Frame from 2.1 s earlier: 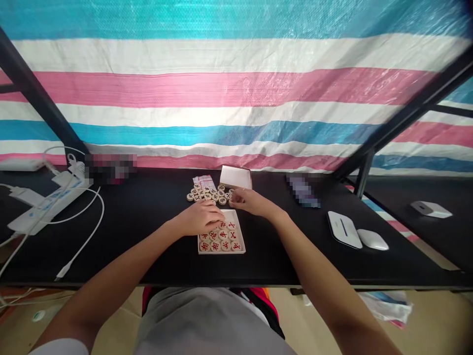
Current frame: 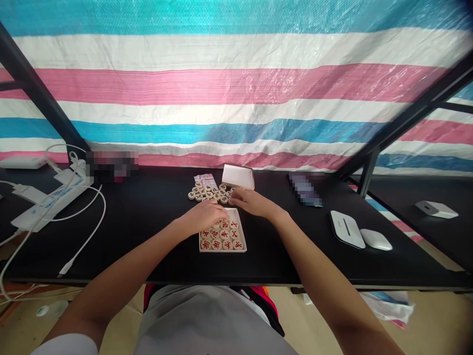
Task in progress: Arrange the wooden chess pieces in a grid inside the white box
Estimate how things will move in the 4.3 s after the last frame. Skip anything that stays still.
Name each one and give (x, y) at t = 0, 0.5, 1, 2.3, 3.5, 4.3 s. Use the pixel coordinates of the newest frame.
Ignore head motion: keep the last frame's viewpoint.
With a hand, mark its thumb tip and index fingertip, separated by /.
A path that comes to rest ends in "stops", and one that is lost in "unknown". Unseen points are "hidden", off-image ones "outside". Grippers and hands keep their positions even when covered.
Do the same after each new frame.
round wooden chess piece with red character: hidden hidden hidden (204, 212) (203, 213) (200, 202)
left hand: (224, 216)/(228, 222) (222, 217)/(227, 220) (226, 217)/(237, 210) (203, 211)/(194, 220) (203, 217)/(206, 216) (204, 208)/(204, 206)
right hand: (231, 200)/(235, 203) (230, 200)/(235, 203) (230, 200)/(234, 203) (228, 208)/(238, 216) (230, 214)/(242, 216) (233, 215)/(241, 217)

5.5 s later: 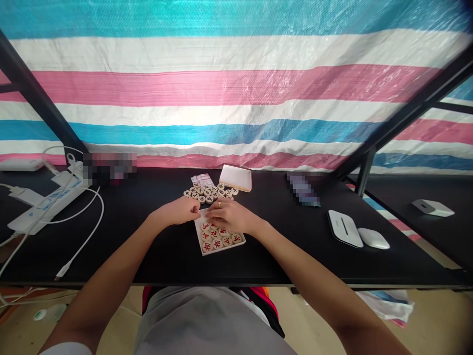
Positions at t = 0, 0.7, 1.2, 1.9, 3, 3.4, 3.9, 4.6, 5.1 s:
round wooden chess piece with red character: (210, 214) (212, 212) (240, 202) hidden (226, 203) stops
round wooden chess piece with red character: (221, 220) (221, 220) (221, 220) (219, 216) (236, 204) hidden hidden (234, 204) (234, 204)
round wooden chess piece with red character: (230, 223) (230, 223) (230, 223) (230, 223) (230, 223) (231, 221) (229, 215) (239, 201) (239, 200)
left hand: (198, 215)/(192, 217) (199, 213)/(199, 214) (199, 213)/(199, 215) (207, 248)/(203, 226) (207, 250)/(202, 240) (207, 251)/(202, 240) (208, 254)/(202, 243) (207, 252)/(202, 242) (207, 247)/(204, 237)
right hand: (210, 221)/(207, 220) (213, 215)/(212, 216) (239, 209)/(238, 210) (225, 220)/(220, 213) (238, 205)/(232, 206) (234, 227)/(227, 222) (232, 220)/(226, 213) (236, 204)/(233, 202) (220, 227)/(214, 228)

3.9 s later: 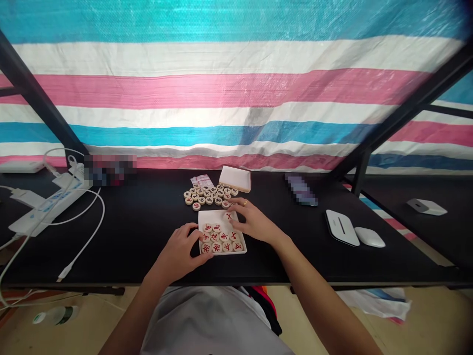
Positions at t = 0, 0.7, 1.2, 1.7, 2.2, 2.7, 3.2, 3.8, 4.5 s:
round wooden chess piece with red character: (207, 228) (207, 228) (207, 228) (205, 228) (203, 228) (199, 206) (194, 209) hidden hidden
round wooden chess piece with red character: (230, 215) (239, 201) stops
right hand: (233, 220)/(227, 213) (237, 205)/(234, 203) (221, 227)/(216, 228) (232, 215)/(227, 210) (229, 214)/(228, 210) (231, 213)/(232, 216) (231, 212)/(231, 212) stops

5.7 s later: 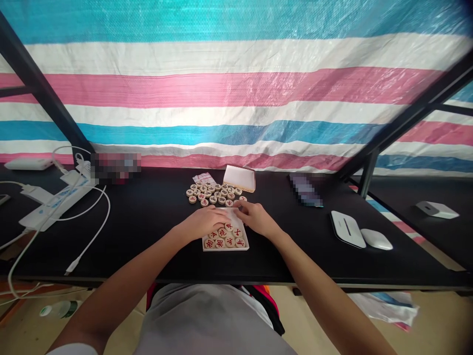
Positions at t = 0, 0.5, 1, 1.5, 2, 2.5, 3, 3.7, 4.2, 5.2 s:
round wooden chess piece with red character: (223, 218) (190, 206) (194, 204) hidden hidden hidden hidden hidden hidden hidden
round wooden chess piece with red character: (214, 234) (214, 234) (214, 234) (214, 231) (213, 229) (204, 208) (197, 210) hidden hidden (198, 207)
round wooden chess piece with red character: (222, 232) (222, 232) (222, 232) (222, 232) (222, 232) (222, 232) (222, 232) (222, 221) (204, 206) (187, 201)
left hand: (224, 224)/(230, 224) (196, 210)/(200, 210) (199, 205)/(201, 209) (211, 237)/(220, 240) (216, 235)/(219, 235) (206, 213)/(211, 206) (200, 214)/(197, 216) (219, 223)/(223, 220) (205, 208)/(208, 208) (224, 227)/(229, 225)

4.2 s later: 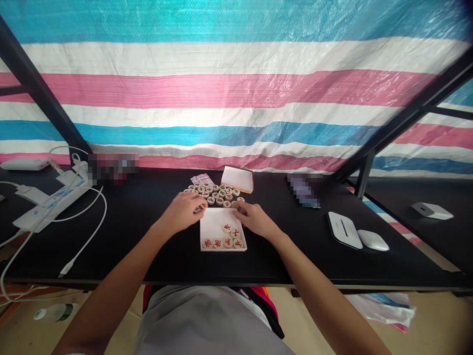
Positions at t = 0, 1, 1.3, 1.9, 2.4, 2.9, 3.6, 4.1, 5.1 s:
round wooden chess piece with red character: (201, 207) (185, 202) (185, 202) hidden hidden hidden hidden hidden hidden
round wooden chess piece with red character: (227, 228) (226, 228) (225, 228) (184, 207) (198, 206) hidden hidden hidden hidden
round wooden chess piece with red character: (236, 233) (236, 233) (236, 233) (236, 233) (236, 233) (236, 233) (229, 230) (184, 200) hidden
left hand: (203, 209)/(205, 210) (222, 229)/(227, 227) (226, 235)/(231, 235) (191, 213)/(192, 212) (200, 211)/(203, 212) (225, 228)/(229, 231) (228, 235)/(231, 239) (191, 204)/(195, 199) (214, 237)/(213, 239)

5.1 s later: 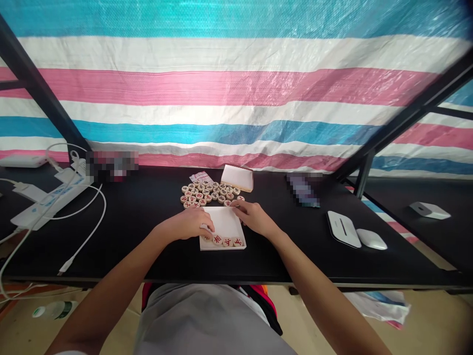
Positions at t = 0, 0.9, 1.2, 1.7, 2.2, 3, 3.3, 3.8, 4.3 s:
white box tray: (222, 228) (222, 228) (222, 228) (224, 229) (224, 230) (231, 236) (232, 240) (226, 230) (225, 231)
round wooden chess piece with red character: (207, 238) (175, 194) (177, 199) stops
round wooden chess piece with red character: (217, 240) (217, 240) (217, 240) (220, 238) (211, 229) (201, 215) (203, 207) hidden hidden
round wooden chess piece with red character: (238, 242) (238, 242) (238, 242) (238, 242) (238, 242) (248, 250) (250, 252) (239, 243) (239, 243)
left hand: (214, 235)/(213, 238) (177, 198)/(178, 200) (179, 203)/(180, 204) (220, 239)/(224, 242) unknown
right hand: (234, 209)/(229, 209) (235, 209)/(230, 209) (235, 209)/(230, 209) (235, 209)/(230, 209) (235, 210)/(230, 209) (242, 216)/(237, 218) (240, 216)/(237, 220) (237, 210)/(234, 212) (234, 209)/(232, 214)

